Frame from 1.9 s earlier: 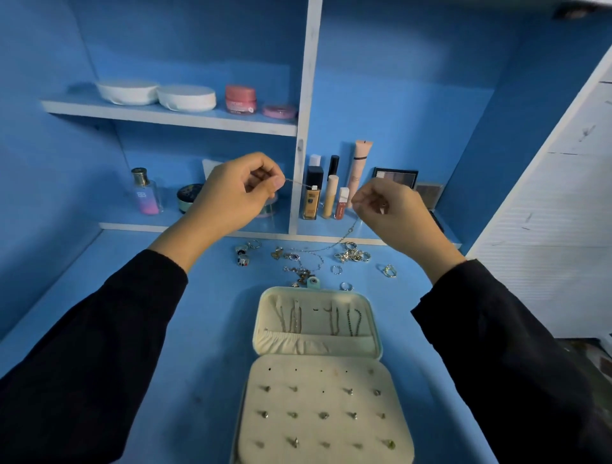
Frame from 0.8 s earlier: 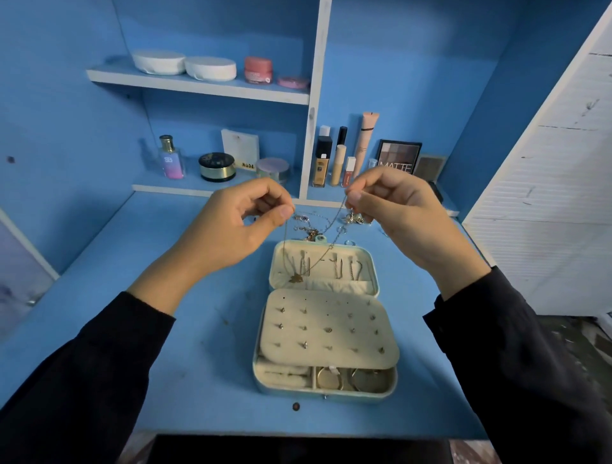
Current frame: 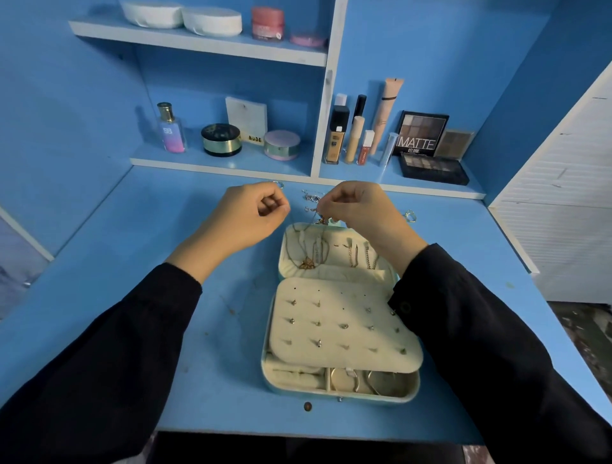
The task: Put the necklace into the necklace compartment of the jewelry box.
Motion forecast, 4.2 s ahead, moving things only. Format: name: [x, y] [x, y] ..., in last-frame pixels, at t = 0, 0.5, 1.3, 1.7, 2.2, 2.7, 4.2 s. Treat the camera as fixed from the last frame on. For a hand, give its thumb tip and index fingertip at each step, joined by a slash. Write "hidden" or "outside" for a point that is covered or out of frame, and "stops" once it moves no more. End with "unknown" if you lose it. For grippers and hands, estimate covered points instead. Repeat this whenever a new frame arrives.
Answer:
left hand: [284, 207]/[285, 211] [291, 233]/[293, 235] [307, 249]/[312, 248] [308, 252]/[310, 258] [305, 254]/[309, 257] [301, 254]/[304, 257] [306, 258]/[299, 260]
right hand: [321, 207]/[320, 207] [321, 230]/[322, 230] [331, 248]/[324, 245] [325, 257]/[318, 256] [324, 262]/[319, 260] [319, 258]/[313, 254] [330, 260]/[323, 260]

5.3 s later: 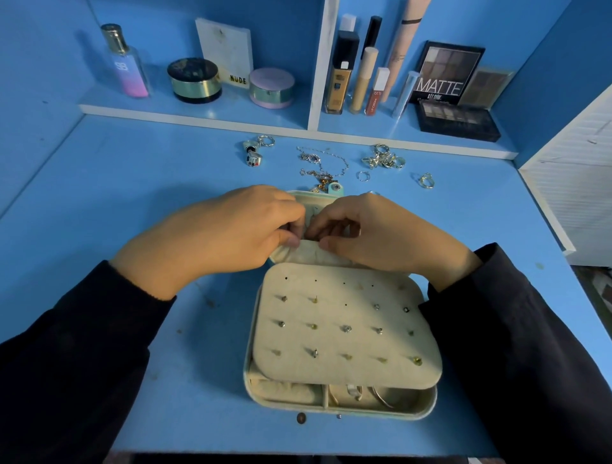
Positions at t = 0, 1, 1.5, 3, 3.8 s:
silver necklace with blue pendant: [313, 158] [313, 158] [313, 158] [323, 171] [317, 161]
left hand: [297, 236]/[293, 238] [313, 243]/[306, 239] [312, 242]/[311, 241] [322, 149]/[313, 158] [329, 142]/[334, 139]
right hand: [323, 242]/[307, 238] [329, 250]/[323, 248] [337, 248]/[332, 244] [344, 156]/[342, 155] [348, 124]/[346, 129]

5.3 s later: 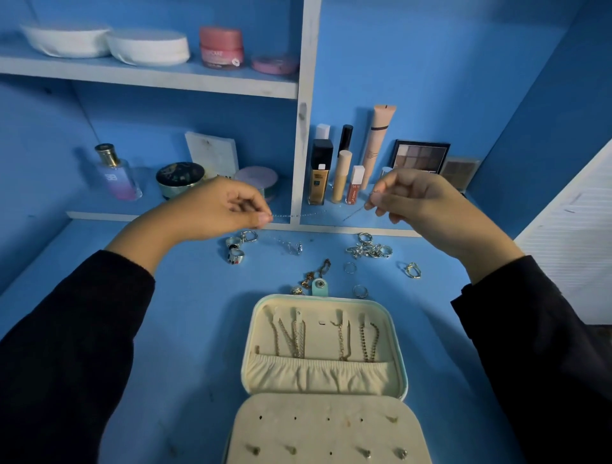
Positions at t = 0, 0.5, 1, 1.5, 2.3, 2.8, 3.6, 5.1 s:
silver necklace with blue pendant: [298, 234] [332, 252] [329, 259] [327, 260] [345, 375] [339, 350] [341, 369] [333, 350]
left hand: [269, 220]/[271, 219] [325, 231]/[333, 219] [293, 213]/[294, 208] [273, 165]/[276, 160] [323, 314]/[326, 314] [334, 295]/[337, 293] [329, 337]/[332, 337] [315, 344]/[318, 341]
right hand: [371, 199]/[373, 200] [337, 203]/[338, 202] [365, 195]/[366, 191] [391, 174]/[388, 172] [372, 318]/[374, 325] [370, 298]/[369, 304] [358, 350]/[355, 356] [341, 347]/[329, 350]

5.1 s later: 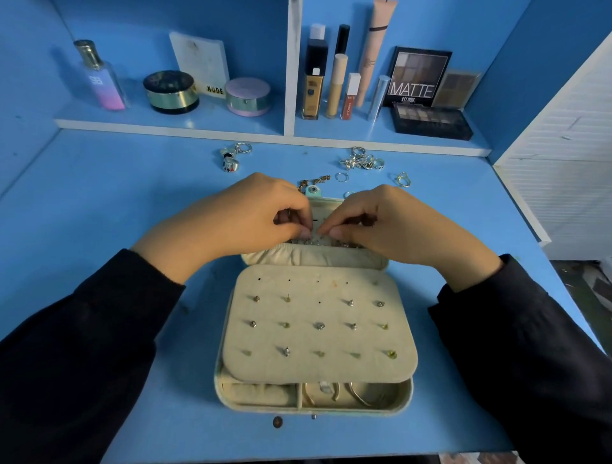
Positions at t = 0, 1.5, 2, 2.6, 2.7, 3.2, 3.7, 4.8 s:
silver necklace with blue pendant: [324, 239] [331, 235] [331, 232] [330, 228] [330, 229] [332, 230] stops
left hand: [307, 233]/[310, 232] [313, 249]/[318, 245] [317, 251]/[315, 251] [320, 250]/[320, 245] [322, 253]/[321, 247] [320, 255]/[320, 251] [306, 185]/[315, 179] [317, 168]/[318, 171]
right hand: [331, 234]/[320, 235] [356, 228]/[336, 236] [349, 240]/[331, 248] [351, 241]/[336, 245] [346, 247]/[334, 249] [342, 251]/[333, 249] [379, 192]/[371, 174] [362, 183]/[357, 174]

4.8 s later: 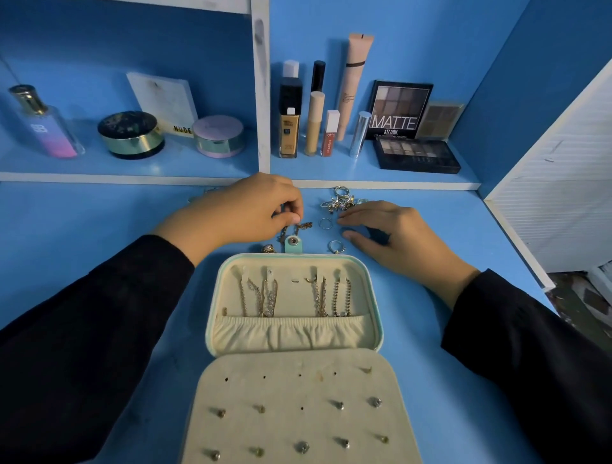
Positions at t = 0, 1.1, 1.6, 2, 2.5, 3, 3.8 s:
short dark gold chain: [292, 224] [306, 211] [307, 189] [298, 227] [302, 323] [308, 321] [337, 359]
left hand: [297, 215]/[298, 218] [296, 176]/[301, 182] [285, 174]/[296, 168] [276, 205]/[283, 208] [288, 291]/[299, 281] [313, 276]/[315, 268] [308, 279]/[311, 269]
right hand: [348, 231]/[341, 219] [323, 204]/[323, 202] [338, 185]/[343, 183] [335, 190]/[338, 187] [325, 280]/[322, 271] [333, 267]/[332, 259] [366, 295]/[364, 286]

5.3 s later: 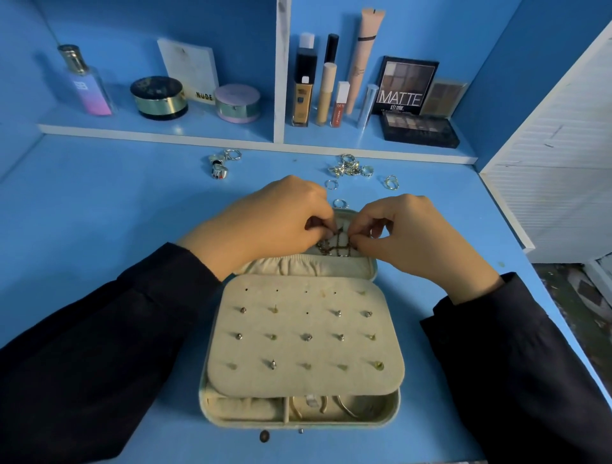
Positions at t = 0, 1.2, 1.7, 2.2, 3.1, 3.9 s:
left hand: [331, 229]/[336, 231] [328, 253]/[333, 249] [326, 250]/[334, 249] [325, 252]/[333, 249] [330, 255]/[336, 255] [307, 247]/[322, 241]
right hand: [359, 238]/[352, 239] [366, 246]/[347, 246] [368, 252]/[347, 259] [366, 249]/[341, 256] [366, 257]/[348, 256] [367, 248]/[354, 245]

